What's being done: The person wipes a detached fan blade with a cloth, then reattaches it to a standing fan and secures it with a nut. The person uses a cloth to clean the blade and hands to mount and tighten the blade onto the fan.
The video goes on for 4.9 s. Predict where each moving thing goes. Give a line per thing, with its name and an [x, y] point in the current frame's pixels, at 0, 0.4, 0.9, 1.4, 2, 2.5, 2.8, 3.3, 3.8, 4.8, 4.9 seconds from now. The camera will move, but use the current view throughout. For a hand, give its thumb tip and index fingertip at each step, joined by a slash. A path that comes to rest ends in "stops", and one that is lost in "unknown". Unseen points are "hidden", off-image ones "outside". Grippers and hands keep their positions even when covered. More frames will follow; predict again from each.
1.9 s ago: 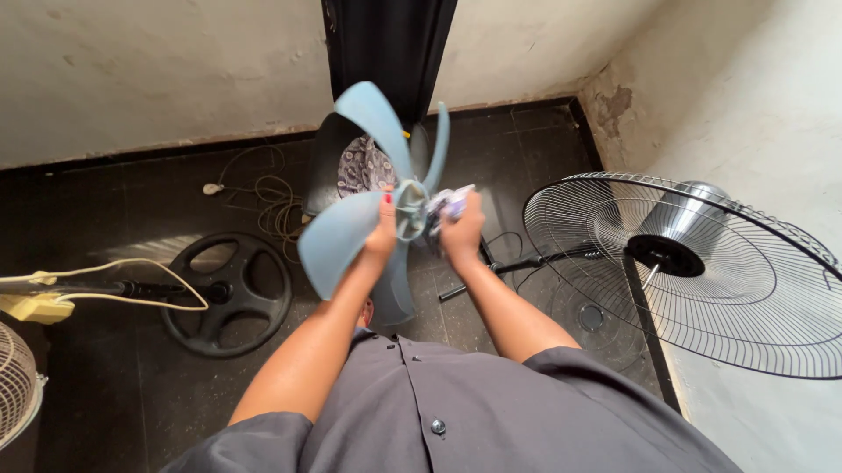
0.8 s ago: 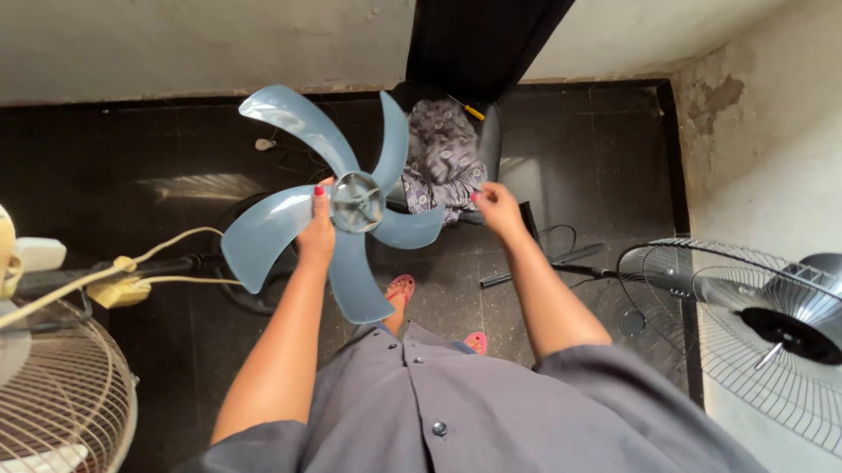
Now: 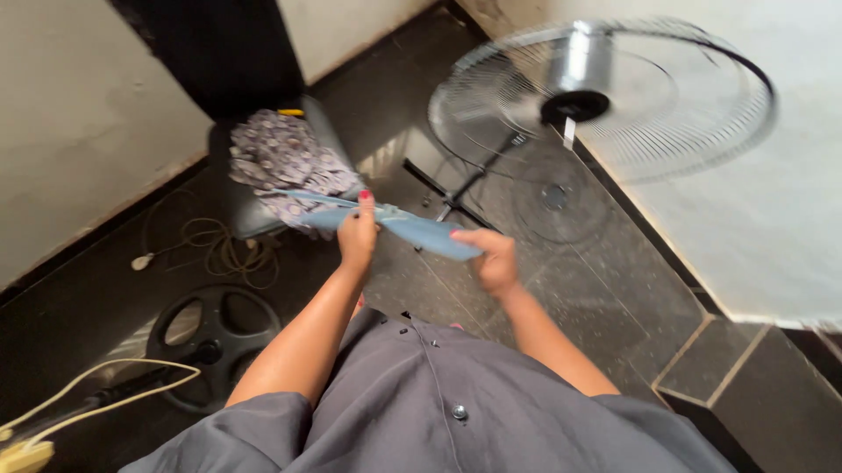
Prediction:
blue plastic fan blade: [385, 215] [525, 224] [558, 220] [542, 165] [544, 152] [545, 156] [552, 146] [554, 143] [568, 141] [568, 161] [570, 156]
standing fan with black wire guard: [576, 105] [576, 105] [576, 105] [576, 105] [576, 105] [576, 105] [576, 105] [576, 105] [576, 105] [597, 78] [596, 72]
left hand: [366, 200]/[372, 219] [496, 227]/[495, 213] [545, 233]/[522, 224] [513, 173]/[518, 152] [517, 160]/[520, 137] [526, 160]/[520, 139] [533, 154]/[510, 155] [544, 148]/[523, 154] [553, 154]/[552, 122] [567, 59]/[598, 38] [574, 59]/[605, 39]
right hand: [474, 252]/[455, 236] [648, 213]/[635, 216] [688, 220]/[677, 215] [653, 204]/[659, 195] [646, 197]/[652, 185] [654, 176]/[659, 164] [678, 143]/[685, 130] [538, 179]/[592, 149] [529, 156]/[599, 145] [541, 166]/[570, 155] [545, 162]/[584, 147]

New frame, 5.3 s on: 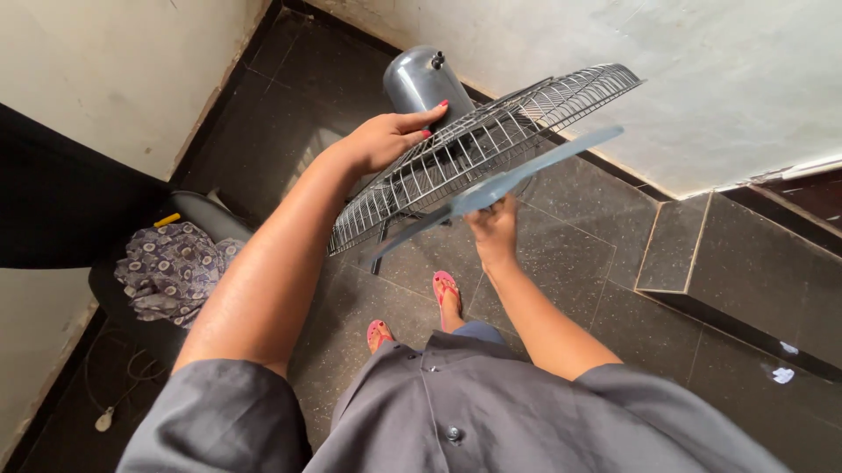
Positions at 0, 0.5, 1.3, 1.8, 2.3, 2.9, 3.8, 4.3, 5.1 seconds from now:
blue plastic fan blade: [479, 194] [469, 180] [461, 175] [434, 193] [432, 196] [440, 199] [440, 199] [440, 199] [456, 200]
round grey blade nut: hidden hidden hidden [437, 203] [438, 214] [452, 248] [461, 258] [445, 220] [459, 212]
standing fan with black wire guard: [454, 142] [449, 137] [458, 196] stops
left hand: [428, 136]/[447, 106] [421, 151]/[442, 114] [323, 218]/[325, 212] [431, 227]/[407, 198] [435, 229]/[390, 206] [438, 252]/[426, 226] [456, 267]/[452, 251] [371, 272]/[364, 272] [418, 217]/[417, 191]
right hand: [467, 212]/[491, 184] [449, 205]/[488, 172] [442, 190]/[474, 176] [455, 189]/[439, 194] [448, 207]/[438, 206] [462, 243]/[450, 240] [477, 285]/[474, 258] [449, 231]/[457, 218] [448, 223]/[467, 220]

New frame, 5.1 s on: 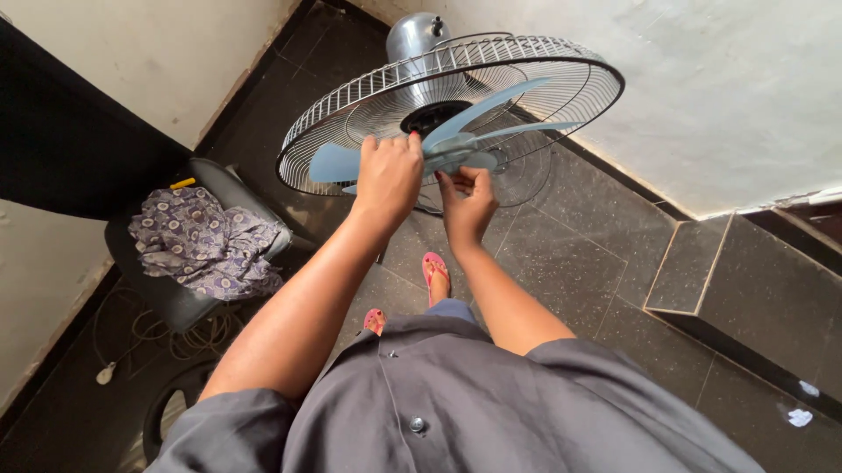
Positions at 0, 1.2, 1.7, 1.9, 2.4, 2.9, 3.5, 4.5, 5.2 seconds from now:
blue plastic fan blade: [447, 148] [451, 145] [452, 149] [451, 148] [456, 152] [456, 152] [456, 152] [456, 152] [468, 158]
round grey blade nut: [451, 164] [459, 162] [481, 195] [491, 186] [483, 199] [476, 212] [471, 218] [464, 202] [464, 172]
left hand: [408, 159]/[410, 134] [410, 160]/[411, 160] [415, 162]/[412, 164] [417, 163]/[408, 159] [445, 209]/[449, 198] [454, 232]/[463, 205] [452, 239]/[461, 208] [456, 221]/[458, 194] [435, 174]/[421, 155]
right hand: [438, 174]/[458, 173] [453, 172]/[465, 167] [475, 208]/[500, 202] [487, 205]/[513, 194] [486, 213]/[512, 198] [480, 233]/[503, 196] [469, 243]/[494, 206] [461, 217]/[476, 194] [454, 182]/[472, 177]

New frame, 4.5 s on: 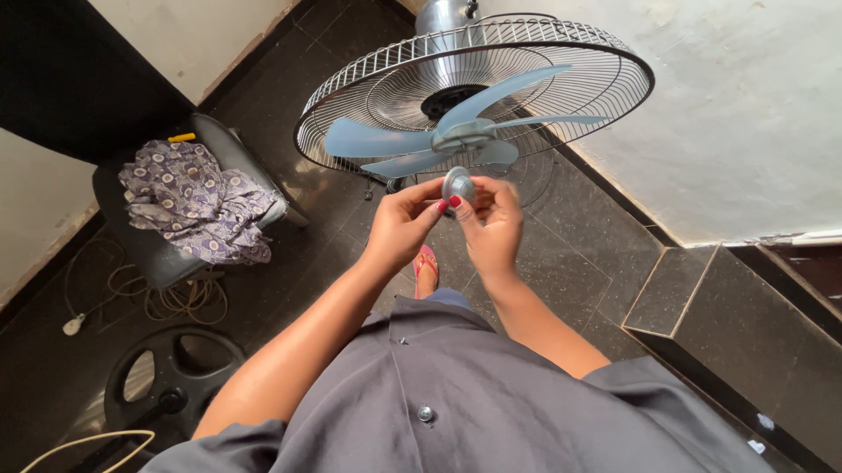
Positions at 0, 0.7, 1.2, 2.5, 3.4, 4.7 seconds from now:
round grey blade nut: [458, 187] [463, 161] [465, 160] [467, 152] [466, 153] [472, 160]
left hand: [446, 205]/[453, 178] [433, 155]/[421, 135] [435, 152]/[421, 137] [437, 152]/[422, 141] stops
right hand: [453, 202]/[471, 181] [451, 170]/[469, 168] [451, 168]/[469, 164] [453, 162]/[468, 162] [459, 161]/[469, 159] [460, 168]/[479, 161]

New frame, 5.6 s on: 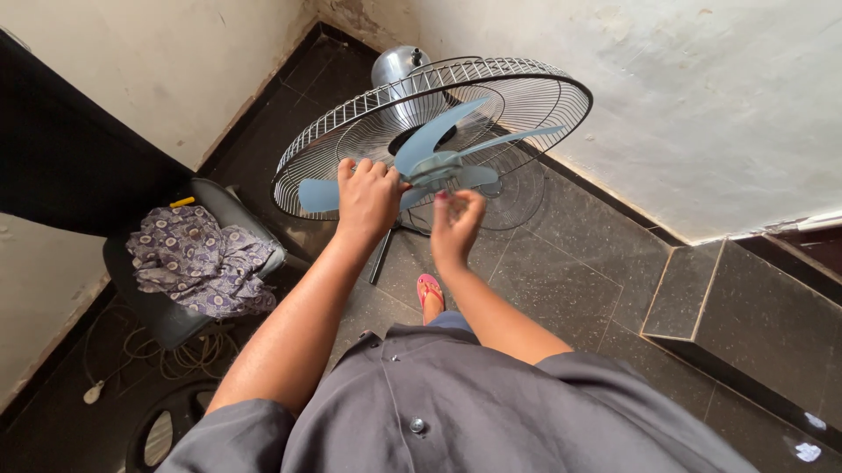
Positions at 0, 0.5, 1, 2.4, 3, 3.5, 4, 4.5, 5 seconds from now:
blue plastic fan blade: [434, 168] [434, 168] [432, 169] [431, 167] [430, 166] [432, 166] [432, 166] [435, 166] [440, 151]
round grey blade nut: [441, 185] [439, 183] [439, 184] [438, 186] [438, 184] [434, 184] [437, 182] [441, 176] [450, 160]
left hand: [406, 182]/[392, 179] [407, 182]/[392, 179] [406, 183]/[392, 181] [406, 182]/[392, 181] [404, 181]/[392, 180] [405, 182]/[392, 181] [410, 187]/[399, 174] [409, 187]/[400, 184] [420, 171]/[405, 179]
right hand: [443, 190]/[455, 190] [425, 197]/[429, 189] [431, 185]/[443, 188] [418, 199]/[443, 184] [429, 190]/[441, 188] [446, 179]/[424, 190] [431, 183]/[440, 192] [462, 168]/[431, 177] [451, 165]/[438, 174]

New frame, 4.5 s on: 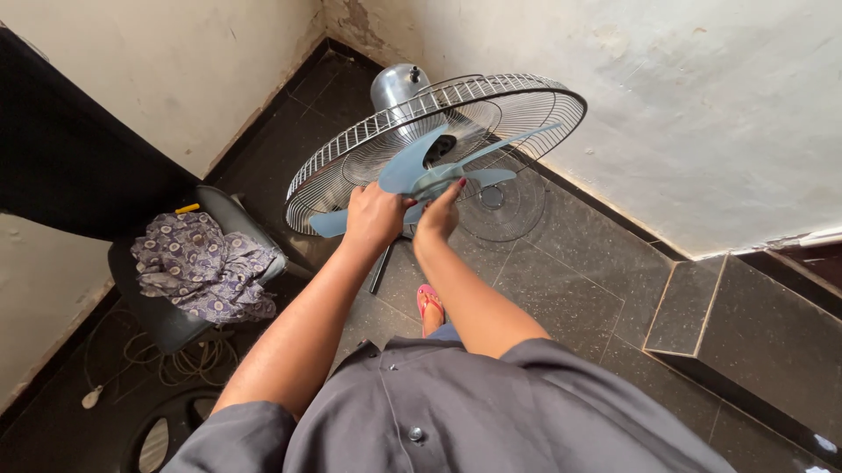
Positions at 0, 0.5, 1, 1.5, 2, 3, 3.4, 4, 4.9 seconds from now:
blue plastic fan blade: [435, 180] [441, 165] [446, 156] [456, 162] [453, 158] [429, 173] [437, 174] [400, 201] [348, 211]
round grey blade nut: [441, 191] [449, 174] [465, 157] hidden hidden [418, 183] [422, 219] [422, 219] [347, 232]
standing fan with black wire guard: [422, 147] [422, 147] [424, 128] [436, 135] [430, 134] [410, 143] [416, 145] [389, 171] [342, 179]
left hand: [410, 200]/[401, 196] [421, 185]/[405, 192] [429, 180]/[413, 185] [436, 178]/[420, 183] [436, 177]/[417, 192] [411, 187]/[387, 185] [368, 206]/[374, 186] [369, 236]/[351, 222] [343, 224]/[366, 217]
right hand: [462, 182]/[431, 191] [452, 179]/[439, 187] [446, 167]/[453, 177] [477, 174]/[446, 179] [469, 168]/[446, 172] [441, 191]/[451, 185] [462, 183]/[472, 162] [441, 195]/[434, 188] [379, 215]/[375, 206]

